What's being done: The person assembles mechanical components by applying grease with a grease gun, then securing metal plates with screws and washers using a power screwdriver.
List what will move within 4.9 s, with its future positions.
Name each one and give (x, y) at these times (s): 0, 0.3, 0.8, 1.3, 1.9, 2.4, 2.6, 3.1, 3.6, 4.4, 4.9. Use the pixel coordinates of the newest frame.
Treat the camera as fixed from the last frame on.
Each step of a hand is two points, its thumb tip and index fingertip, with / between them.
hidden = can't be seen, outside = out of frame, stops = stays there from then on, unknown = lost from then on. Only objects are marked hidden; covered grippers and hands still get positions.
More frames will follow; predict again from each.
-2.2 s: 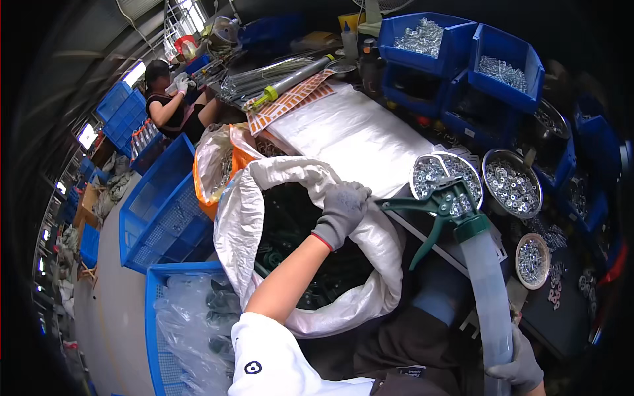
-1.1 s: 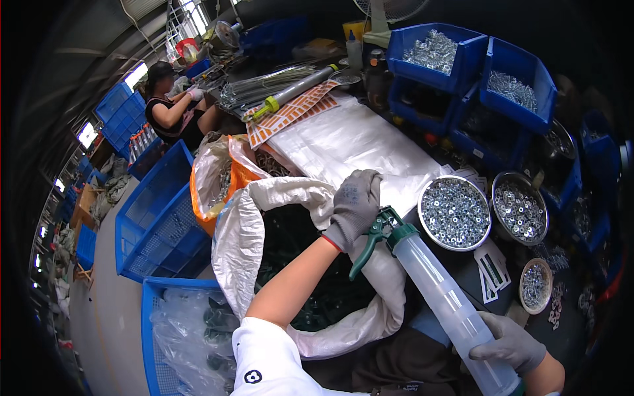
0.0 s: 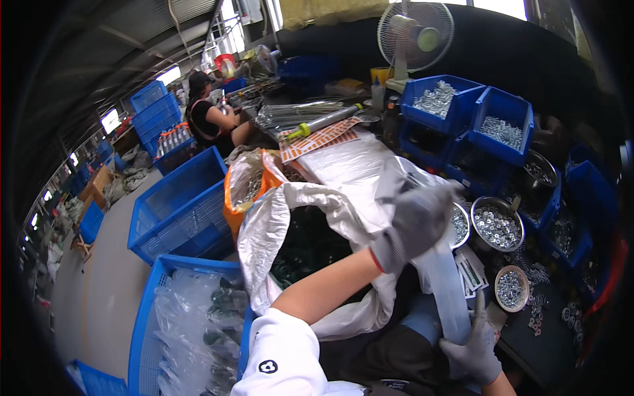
green caulking gun with translucent barrel: (438, 262) (440, 254) (280, 263) (200, 348) hidden hidden hidden hidden hidden hidden hidden
clear plastic bag: (416, 203) (429, 247) (298, 254) (195, 348) hidden hidden hidden hidden hidden hidden hidden
green gun handle: hidden hidden hidden hidden hidden (295, 249) (327, 250) (475, 252) (540, 245) (544, 242) (544, 249)
small metal spring: hidden hidden hidden hidden hidden hidden hidden (521, 257) (538, 281) (547, 263) (544, 270)
left hand: (453, 209)/(454, 189) outside (256, 318)/(237, 292) (201, 350)/(199, 347) (292, 259)/(293, 245) (296, 263)/(299, 257) (329, 261)/(330, 249) (469, 281)/(472, 249) (537, 276)/(541, 245) (541, 258)/(544, 240) (538, 263)/(544, 246)
right hand: (446, 343)/(483, 290) (481, 332)/(494, 306) (452, 297)/(455, 274) (440, 320)/(432, 304) (446, 343)/(450, 324) (502, 309)/(509, 298) (533, 273)/(535, 267) (520, 260)/(523, 256) (542, 287)/(537, 283) (546, 268)/(547, 268) (546, 275)/(544, 275)

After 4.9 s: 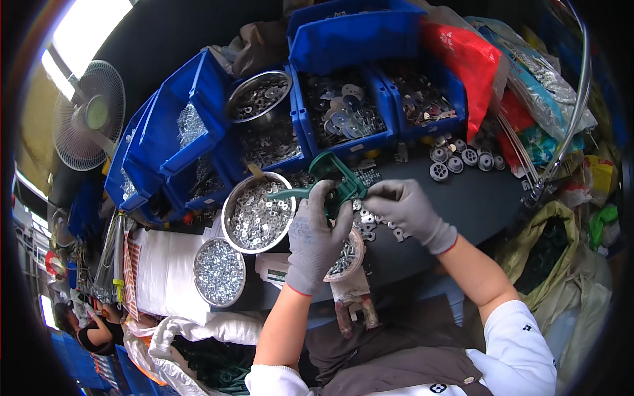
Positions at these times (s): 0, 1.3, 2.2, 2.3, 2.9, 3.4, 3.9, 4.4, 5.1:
green gun handle: (332, 183) (352, 196) (318, 212) (328, 217) (389, 227) (438, 238) (414, 221) (312, 238) (280, 217)
metal release plate: hidden (377, 223) (327, 209) (333, 217) (379, 253) (429, 262) (422, 238) (321, 232) (308, 224)
small metal drive plate: hidden hidden (404, 230) (404, 229) (404, 221) hidden hidden hidden (281, 204)
long metal rod: hidden hidden hidden hidden hidden (527, 163) (538, 232) (403, 256) (386, 253)
left hand: (340, 203)/(329, 182) (362, 210)/(356, 196) (338, 238)/(331, 199) (340, 243)/(336, 207) (387, 276)/(378, 225) (430, 279)/(420, 236) (421, 258)/(403, 213) (331, 253)/(316, 217) (307, 244)/(283, 211)
right hand: (370, 192)/(368, 191) (403, 251)/(394, 225) (403, 229)/(409, 217) (401, 233)/(414, 225) (401, 232)/(394, 226) (522, 193)/(525, 189) (535, 252)/(530, 240) (477, 283)/(461, 273) (443, 283)/(425, 269)

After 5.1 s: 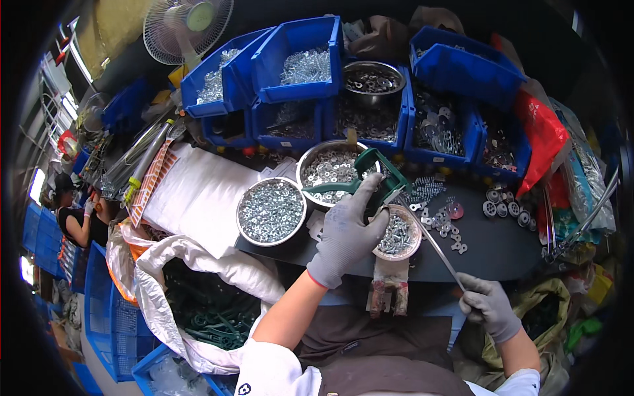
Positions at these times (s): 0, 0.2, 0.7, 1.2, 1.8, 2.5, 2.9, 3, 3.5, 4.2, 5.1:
green gun handle: (374, 178) (374, 186) (382, 179) (372, 321) (378, 315) (378, 315) (378, 315) (378, 315) (373, 319) (376, 326) (372, 333)
long metal rod: (438, 249) (436, 246) (434, 247) (426, 296) (390, 304) (390, 304) (390, 304) (390, 304) (390, 304) (390, 304) hidden
metal coil spring: hidden hidden hidden hidden hidden hidden (398, 210) (399, 263) (385, 303) hidden hidden
green round cap: hidden hidden hidden hidden hidden hidden hidden hidden (435, 313) (392, 307) (390, 307)
left hand: (384, 213)/(377, 175) (393, 216)/(378, 181) (406, 224)/(384, 179) (387, 349)/(403, 330) (354, 319)/(356, 313) (398, 195)/(396, 186) (402, 227)/(402, 214) (396, 273)/(401, 259) (387, 313)/(392, 288) (398, 327)/(398, 287) (399, 322)/(402, 285)
right hand: (467, 296)/(458, 279) (458, 283)/(451, 265) (456, 289)/(449, 269) (430, 291)/(429, 283) (463, 304)/(467, 294) (489, 339)/(495, 330) (496, 347)/(501, 339) (504, 346)/(511, 340) (453, 301)/(449, 283) (468, 240)/(467, 219) (407, 321)/(401, 313)

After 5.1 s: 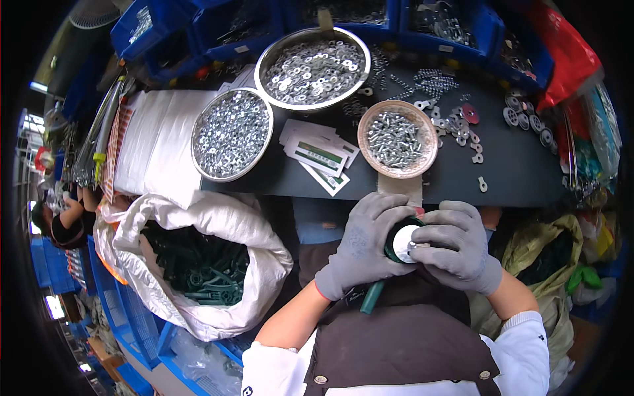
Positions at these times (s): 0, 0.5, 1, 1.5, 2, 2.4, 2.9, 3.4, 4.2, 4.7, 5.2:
green gun handle: (381, 282) (395, 268) stops
black power screwdriver: (586, 193) (586, 193) (586, 193) (562, 229) (554, 241) (555, 243) (549, 237) (529, 245) (506, 254) (548, 241) (554, 228)
small silver screw: hidden hidden hidden hidden (412, 221) (413, 226) (438, 221) (419, 232) (407, 231) stops
left hand: (413, 259)/(414, 211) (399, 267)/(396, 197) (386, 149)/(387, 139) (418, 187)/(423, 178) (409, 213)/(416, 205) (409, 228)/(417, 214) (388, 276)/(406, 248) (397, 286)/(415, 248) (403, 289)/(411, 256) (398, 257)/(404, 239) (397, 162)/(389, 152)
right hand: (424, 260)/(417, 252) (535, 228)/(549, 208) (545, 191)/(570, 195) (575, 237)/(586, 185) (582, 252)/(588, 167) (583, 250)/(583, 175) (586, 240)/(583, 178) (530, 258)/(542, 184) (449, 281)/(460, 200) (527, 250)/(531, 149) (551, 220)/(560, 168)

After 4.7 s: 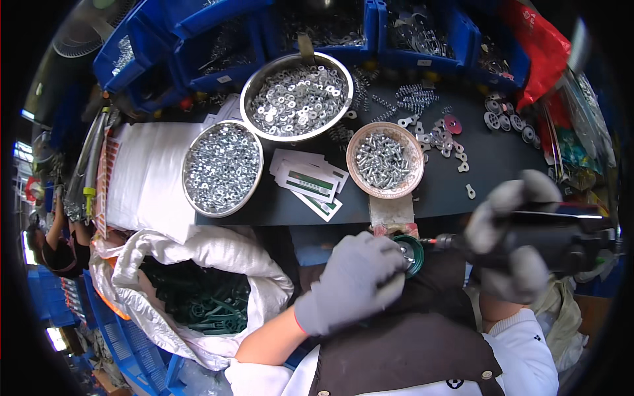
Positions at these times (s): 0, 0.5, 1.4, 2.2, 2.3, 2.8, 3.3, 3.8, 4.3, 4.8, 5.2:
green gun handle: (385, 281) (385, 281) (385, 281) (385, 281) (385, 281) (374, 279) (371, 281) (375, 284) stops
black power screwdriver: (535, 241) (540, 225) (543, 239) (507, 260) (504, 276) (491, 271) (537, 241) (577, 177) stops
small silver screw: hidden hidden (422, 232) (405, 266) (398, 273) (380, 278) hidden hidden hidden hidden hidden
grey plastic piston: hidden hidden hidden hidden hidden hidden hidden hidden (495, 118) (495, 134) (495, 134)
left hand: (395, 273)/(398, 255) (383, 182)/(374, 173) (412, 228)/(417, 223) (337, 278)/(338, 253) (344, 285)/(346, 274) (377, 309)/(359, 319) (356, 285)/(342, 289) (295, 115)/(285, 115) (308, 121)/(310, 114) (403, 261)/(396, 260) (228, 192)/(218, 181)
right hand: (514, 256)/(511, 161) (537, 219)/(541, 168) (578, 241)/(571, 158) (491, 272)/(509, 206) (467, 297)/(497, 215) (416, 283)/(425, 228) (512, 256)/(520, 196) (527, 217)/(532, 213) (480, 125)/(491, 108) (489, 157)/(487, 154) (489, 186)/(494, 160)

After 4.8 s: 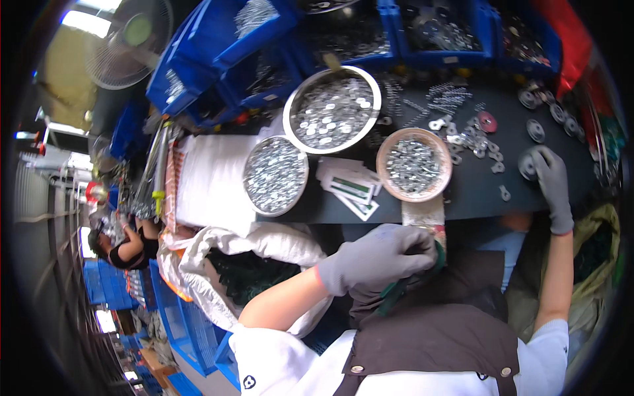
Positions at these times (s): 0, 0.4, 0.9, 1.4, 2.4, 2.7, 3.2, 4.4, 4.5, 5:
long metal rod: hidden hidden hidden hidden hidden (372, 268) (442, 267) (369, 178) stops
grey plastic piston: (530, 165) (531, 175) (429, 263) (434, 265) (388, 274) (248, 264) (424, 298) (323, 119) stops
left hand: (430, 262)/(426, 260) (285, 192)/(277, 182) (267, 175)/(267, 166) (417, 272)/(429, 258) (406, 199)/(404, 190) (410, 198)/(408, 191) (418, 208)/(421, 206) (411, 226)/(413, 222) (409, 226)/(411, 219) (363, 223)/(363, 210)
right hand: (536, 154)/(535, 150) (535, 187)/(540, 158) (436, 283)/(430, 248) (428, 277)/(430, 246) (456, 255)/(455, 257) (418, 282)/(416, 242) (417, 269)/(418, 234) unknown

